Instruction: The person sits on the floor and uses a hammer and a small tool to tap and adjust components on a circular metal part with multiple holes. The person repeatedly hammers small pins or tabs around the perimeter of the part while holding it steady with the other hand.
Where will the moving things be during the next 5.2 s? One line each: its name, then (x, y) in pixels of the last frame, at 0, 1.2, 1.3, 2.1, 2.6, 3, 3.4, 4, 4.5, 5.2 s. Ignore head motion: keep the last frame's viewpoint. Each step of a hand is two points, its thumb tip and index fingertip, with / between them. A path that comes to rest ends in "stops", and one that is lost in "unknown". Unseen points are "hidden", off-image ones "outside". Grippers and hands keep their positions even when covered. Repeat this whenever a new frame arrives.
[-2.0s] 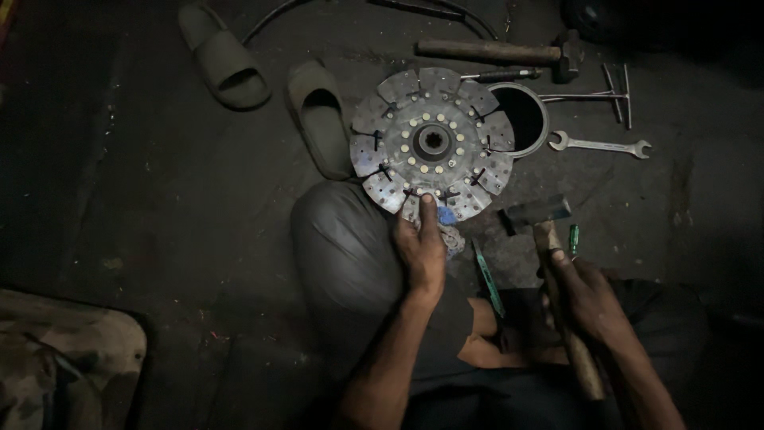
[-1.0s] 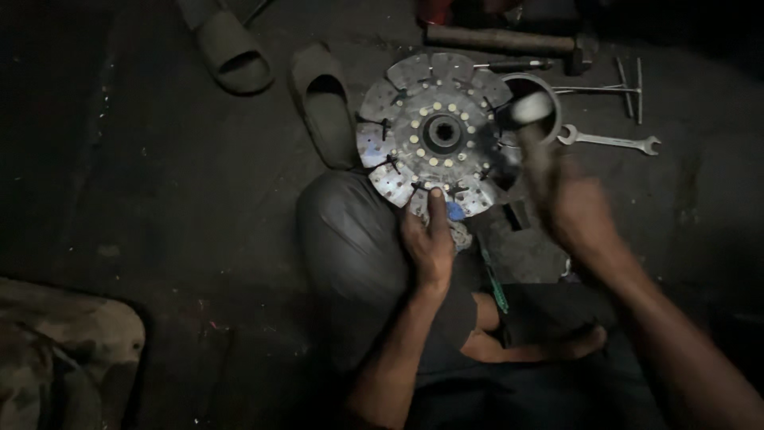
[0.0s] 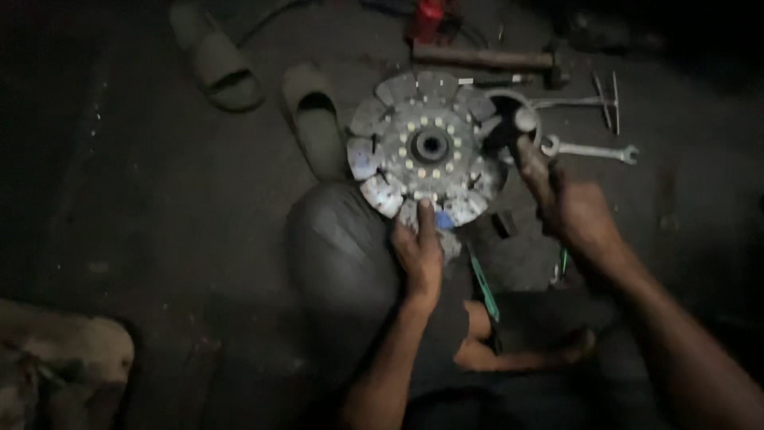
round metal clutch disc: (427, 148) (422, 158) (425, 158) (427, 153) (428, 155) (427, 151) (409, 99) (492, 155) (498, 147) (499, 145)
wooden-handled hammer with shiny head: (540, 182) (587, 225) (587, 227) (533, 174) (553, 167) (554, 209) (565, 316) (547, 308) (545, 325) (596, 293)
blue and grey rag: (446, 234) (433, 243) (435, 244) (439, 239) (439, 242) (437, 237) (419, 189) (422, 185) (437, 202) (458, 226)
left hand: (422, 201)/(422, 196) (411, 209)/(409, 195) (412, 208)/(408, 194) (418, 207)/(413, 194) (417, 207)/(414, 196) (416, 205)/(419, 202) (405, 144)/(402, 155) (466, 227)/(467, 216) (425, 210)/(449, 177) (463, 181)/(461, 170)
right hand: (527, 178)/(544, 181) (588, 201)/(574, 227) (586, 205)/(572, 230) (524, 173)/(546, 170) (534, 161)/(550, 163) (549, 178)/(537, 205) (574, 284)/(544, 309) (558, 290)/(527, 305) (553, 298)/(526, 327) (613, 264)/(576, 276)

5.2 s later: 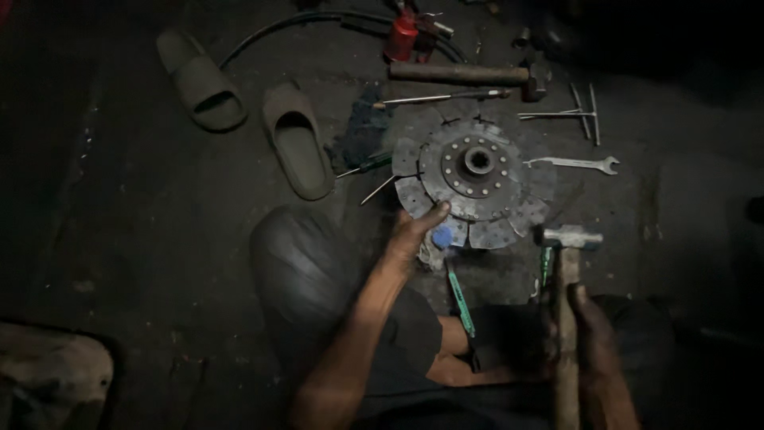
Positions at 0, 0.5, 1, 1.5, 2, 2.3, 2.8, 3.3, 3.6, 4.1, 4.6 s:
round metal clutch disc: (474, 171) (471, 151) (474, 147) (463, 189) (455, 211) (450, 217) (448, 223) (439, 230) (434, 227) (430, 226) (427, 224)
wooden-handled hammer with shiny head: (567, 313) (568, 318) (555, 313) (557, 327) (562, 341) (559, 342) (571, 325) (563, 327) (562, 309) (542, 212) (519, 198)
blue and grey rag: (436, 247) (441, 230) (440, 223) (429, 273) (423, 296) (423, 303) (427, 311) (424, 319) stops
left hand: (439, 206)/(439, 193) (445, 186)/(443, 171) (444, 187)/(444, 181) (434, 231)/(436, 223) (423, 255)/(426, 247) (420, 262)/(424, 256) (423, 269)/(428, 274) (415, 279)/(421, 280) (411, 275)/(420, 275) (409, 275)/(416, 269) (406, 273)/(415, 268)
right hand: (582, 284)/(549, 295) (581, 295)/(542, 304) (555, 295)/(539, 309) (562, 311)/(543, 321) (568, 329)/(541, 337) (567, 330)/(540, 335) (577, 313)/(553, 322) (571, 313)/(545, 317) (560, 295)/(544, 304) (524, 209)/(538, 219) (505, 190)/(522, 193)

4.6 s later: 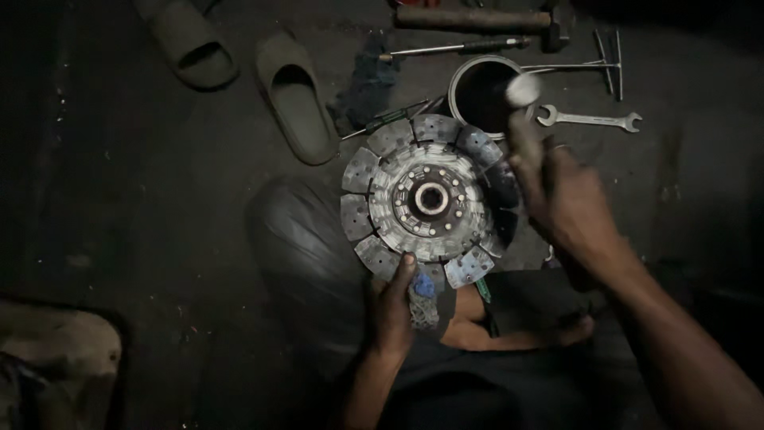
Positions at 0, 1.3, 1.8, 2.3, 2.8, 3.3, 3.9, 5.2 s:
round metal clutch disc: (430, 201) (429, 206) (423, 211) (424, 213) (430, 209) (455, 209) (463, 201) (464, 198)
wooden-handled hammer with shiny head: (535, 170) (533, 173) (527, 178) (528, 183) (592, 239) (609, 278) (597, 286) (553, 167)
blue and grey rag: (423, 300) (420, 307) (418, 308) (418, 308) (419, 307) (424, 297) (434, 290) (436, 290)
left hand: (407, 257)/(417, 248) (405, 265)/(414, 255) (405, 265)/(412, 251) (404, 263)/(415, 254) (410, 265)/(416, 254) (421, 253)/(424, 241) (428, 246)/(438, 240) (429, 246)/(437, 237)
right hand: (519, 161)/(538, 162) (528, 170)/(548, 152) (518, 182)/(540, 156) (520, 178)/(531, 162) (588, 224)/(591, 245) (606, 252)/(606, 280) (591, 260)/(583, 285) (537, 162)/(557, 164)

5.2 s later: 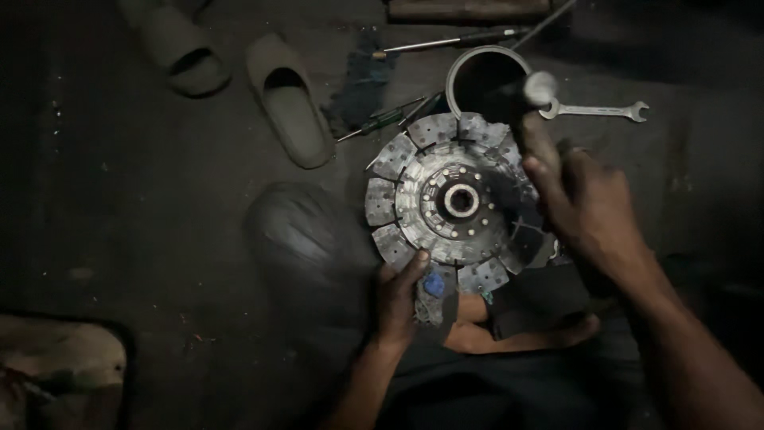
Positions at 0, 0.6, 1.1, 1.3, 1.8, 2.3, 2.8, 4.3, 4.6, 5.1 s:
round metal clutch disc: (458, 203) (456, 206) (448, 214) (452, 210) (450, 207) (451, 210) (450, 217) (452, 215) (457, 209) (453, 201)
wooden-handled hammer with shiny head: (550, 170) (534, 157) (513, 164) (535, 150) (555, 159) (548, 166) (522, 151) (590, 232) (606, 313) (611, 304)
right hand: (534, 165)/(554, 165) (515, 152)/(539, 152) (501, 156)/(527, 156) (520, 145)/(546, 153) (544, 149)/(568, 165) (535, 154)/(558, 173) (515, 139)/(538, 149) (592, 204)/(579, 228) (617, 273)/(586, 296) (620, 273)/(590, 290)

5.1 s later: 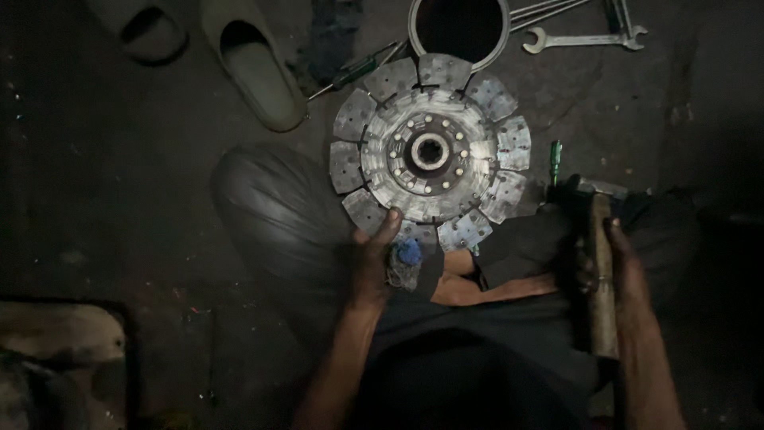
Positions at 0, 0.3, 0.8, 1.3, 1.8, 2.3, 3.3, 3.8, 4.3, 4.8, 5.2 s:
round metal clutch disc: (430, 155) (432, 154) (443, 149) (439, 150) (439, 147) (437, 151) (436, 176) outside (466, 89) (449, 90) (449, 71)
wooden-handled hammer with shiny head: (600, 257) (600, 258) (595, 250) (587, 250) (583, 253) (581, 261) (562, 346) outside stops
blue and grey rag: (405, 264) (407, 262) (414, 271) (411, 271) (412, 270) (410, 276) (408, 295) (427, 211) (362, 204) (365, 205) (372, 196)
left hand: (393, 215)/(400, 206) (394, 211)/(403, 202) (410, 221)/(421, 220) (411, 223)/(419, 208) (400, 211)/(419, 200) (414, 225)/(426, 203) (416, 247)/(424, 217) (427, 158)/(417, 168) (309, 131)/(360, 131) (364, 151)/(378, 116) (373, 143)/(381, 117)
right hand: (612, 223)/(581, 242) (614, 222)/(586, 234) (616, 219)/(588, 231) (609, 221)/(585, 224) (602, 222)/(578, 232) (601, 227)/(579, 235) (562, 164)/(534, 159) (723, 163)/outside (505, 136)/(490, 126) (458, 185)/(442, 161) (450, 197)/(442, 165)

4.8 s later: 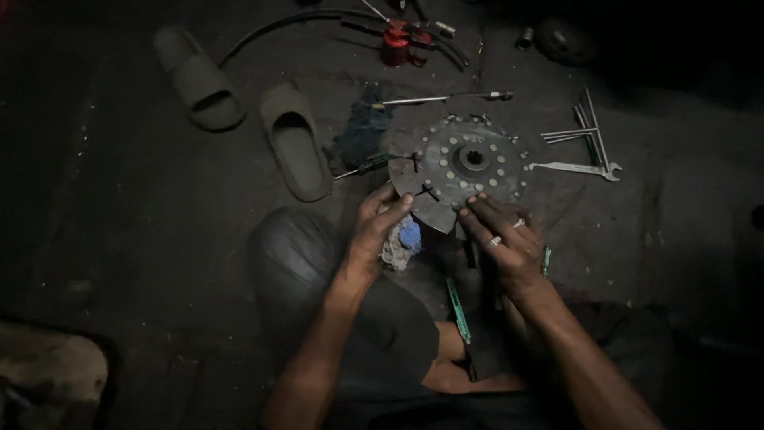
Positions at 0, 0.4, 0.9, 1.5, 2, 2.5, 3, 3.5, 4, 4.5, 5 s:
round metal clutch disc: (470, 165) (470, 156) (475, 152) (477, 152) (481, 148) (480, 142) (483, 146) (483, 145) (484, 142) (479, 139) (473, 147)
wooden-handled hammer with shiny head: (511, 308) (511, 308) (504, 275) (548, 304) (539, 296) (455, 257) (462, 273) (457, 276) (462, 282) (479, 286) (492, 279)
blue and grey rag: (402, 240) (406, 237) (416, 242) (451, 271) (415, 211) (423, 217) (423, 223) (424, 219) (425, 219) (441, 241) (452, 261)
left hand: (410, 198)/(419, 181) (414, 197)/(419, 184) (425, 204)/(431, 203) (469, 232)/(472, 233) (423, 169)/(421, 177) (429, 181)/(435, 177) (433, 181)/(438, 178) (434, 182)/(438, 180) (434, 182)/(437, 182) (457, 206)/(460, 213) (475, 224)/(478, 214)
right hand: (473, 229)/(463, 209) (465, 243)/(462, 214) (488, 270)/(509, 264) (535, 297)/(528, 290) (555, 259)/(525, 261) (496, 221)/(481, 235) (499, 231)/(486, 247) (488, 243)/(481, 258) (487, 253)/(484, 270) (514, 249)/(495, 263) (515, 241)/(502, 257)

